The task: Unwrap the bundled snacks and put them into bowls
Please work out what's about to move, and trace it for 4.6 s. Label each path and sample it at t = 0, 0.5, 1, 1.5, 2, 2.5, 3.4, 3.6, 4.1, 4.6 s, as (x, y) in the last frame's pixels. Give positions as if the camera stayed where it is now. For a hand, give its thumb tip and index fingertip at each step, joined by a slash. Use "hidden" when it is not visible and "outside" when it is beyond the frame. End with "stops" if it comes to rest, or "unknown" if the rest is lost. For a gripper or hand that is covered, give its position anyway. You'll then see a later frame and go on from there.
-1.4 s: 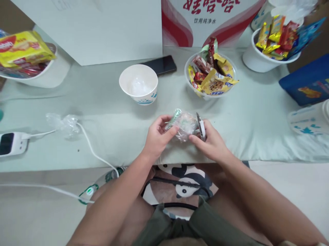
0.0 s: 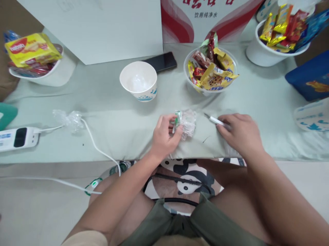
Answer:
white utility knife: (219, 122) (233, 126) stops
green snack packet: (182, 122) (189, 124) (190, 125) (187, 124) (188, 131) (192, 129) (187, 131) (192, 125) (201, 122) (217, 48)
clear plastic wrap: (187, 124) (195, 125) (200, 126) (187, 125) (176, 128) (184, 123) (176, 127) (171, 127) (172, 132) (171, 132)
left hand: (180, 125)/(176, 119) (186, 135)/(186, 122) (184, 128)/(183, 128) (182, 128)/(177, 127) (138, 116)/(131, 130) (177, 136)/(171, 140) (171, 125)/(162, 124) (156, 120)/(148, 119) (151, 121)/(146, 119) (147, 121)/(144, 119)
right hand: (218, 126)/(217, 124) (209, 132)/(201, 133) (216, 129)/(212, 131) (192, 132)/(189, 133) (211, 118)/(208, 116) (204, 130)/(200, 128) (183, 134)/(186, 118) (195, 120)/(196, 110) (209, 115)/(212, 100) (210, 58)/(208, 31)

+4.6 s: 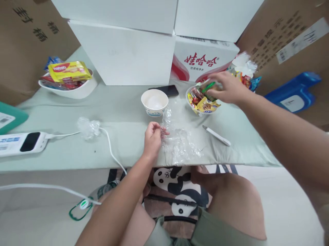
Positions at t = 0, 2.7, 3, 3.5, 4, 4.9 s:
green snack packet: (209, 88) (216, 99) stops
clear plastic wrap: (180, 138) (180, 140) (184, 145) (186, 148) (182, 144) (181, 143)
left hand: (161, 130)/(159, 128) (164, 130)/(162, 126) (171, 139)/(170, 134) (174, 134)/(170, 131) (155, 116)/(151, 121) (155, 116)/(150, 116)
right hand: (205, 93)/(203, 79) (208, 128)/(206, 124) (191, 141)/(191, 130) (204, 136)/(202, 135) (205, 133)/(208, 126) (202, 135)/(206, 131)

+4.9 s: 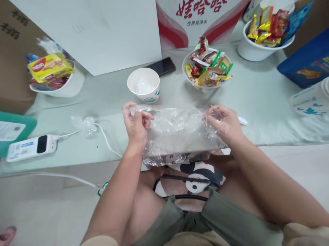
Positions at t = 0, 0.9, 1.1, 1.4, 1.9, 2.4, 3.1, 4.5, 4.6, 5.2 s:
clear plastic wrap: (177, 131) (199, 134) (192, 130) (197, 131) (203, 148) (198, 171) (189, 126) (181, 119) (182, 123) (186, 132)
left hand: (139, 104)/(136, 104) (165, 120)/(159, 116) (157, 117)/(152, 118) (149, 109)/(151, 108) (164, 130)/(162, 106) (172, 139)/(173, 119) (176, 125)/(173, 110) (174, 122)/(160, 105) (172, 122)/(164, 108) (178, 133)/(176, 117)
right hand: (205, 118)/(209, 113) (221, 116)/(225, 113) (222, 114)/(226, 115) (231, 114)/(229, 113) (239, 100)/(242, 95) (192, 153)/(184, 140) (192, 118)/(195, 119) (195, 128)/(198, 106) (195, 134)/(193, 117) (200, 130)/(193, 121)

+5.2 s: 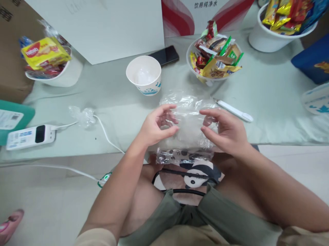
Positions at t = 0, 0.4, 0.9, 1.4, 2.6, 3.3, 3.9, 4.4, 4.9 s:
clear plastic wrap: (186, 127) (190, 122) (190, 121) (188, 124) (188, 122) (179, 113) (138, 53) (144, 85) hidden
left hand: (178, 127)/(177, 110) (174, 125)/(172, 126) (182, 121)/(177, 116) (171, 117)/(166, 115) (187, 124)/(184, 121) (176, 118)/(169, 105) (128, 107)/(124, 106) (104, 106)/(101, 106) (89, 107)/(88, 112)
right hand: (202, 125)/(195, 116) (197, 125)/(204, 116) (201, 115)/(205, 107) (206, 116)/(203, 115) (189, 125)/(188, 127) (178, 120)/(184, 105) (148, 74)/(141, 72) (119, 77)/(130, 81) (68, 76)/(40, 59)

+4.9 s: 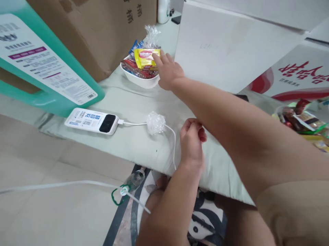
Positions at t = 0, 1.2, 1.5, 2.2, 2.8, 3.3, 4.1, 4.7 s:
white utility knife: hidden hidden hidden hidden (289, 169) (304, 177) stops
green snack packet: (318, 126) (318, 126) (318, 126) (318, 126) (318, 126) (318, 126) outside outside
yellow Nabati wafer bundle: (148, 58) (147, 59) (180, 86) (283, 171) (253, 156) (248, 156) (257, 156) (258, 159)
clear bowl of snacks: (303, 126) (303, 126) (303, 126) (303, 126) (303, 126) (299, 122) outside outside
left hand: (200, 124)/(199, 129) (195, 124)/(192, 127) (190, 123)/(185, 125) (296, 170)/(283, 160) (266, 172)/(256, 149) (258, 167)/(253, 149) (264, 165)/(257, 149) (265, 166)/(259, 151)
right hand: (163, 81)/(151, 60) (155, 76)/(154, 56) unknown

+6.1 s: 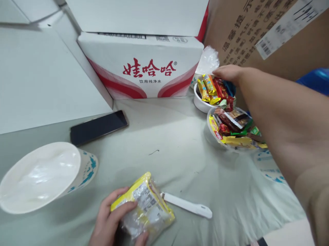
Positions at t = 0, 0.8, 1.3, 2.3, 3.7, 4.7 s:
green snack packet: (253, 131) (248, 115) (244, 103) (247, 106) (247, 106) hidden
yellow Nabati wafer bundle: (145, 212) (143, 223) (144, 222) outside outside hidden
clear bowl of snacks: (234, 129) (226, 116) (223, 103) (221, 100) stops
white bowl of yellow and red snacks: (212, 94) (211, 86) (211, 86) (211, 86) (211, 86) hidden
left hand: (137, 224)/(134, 205) (144, 225)/(140, 201) (145, 223)/(141, 200) outside/(98, 220) (98, 229)/(92, 213) outside
right hand: (213, 71)/(219, 77) (225, 141)/(221, 128) (220, 126)/(217, 116) (157, 224)/(153, 208) (270, 198)/(260, 182) unknown

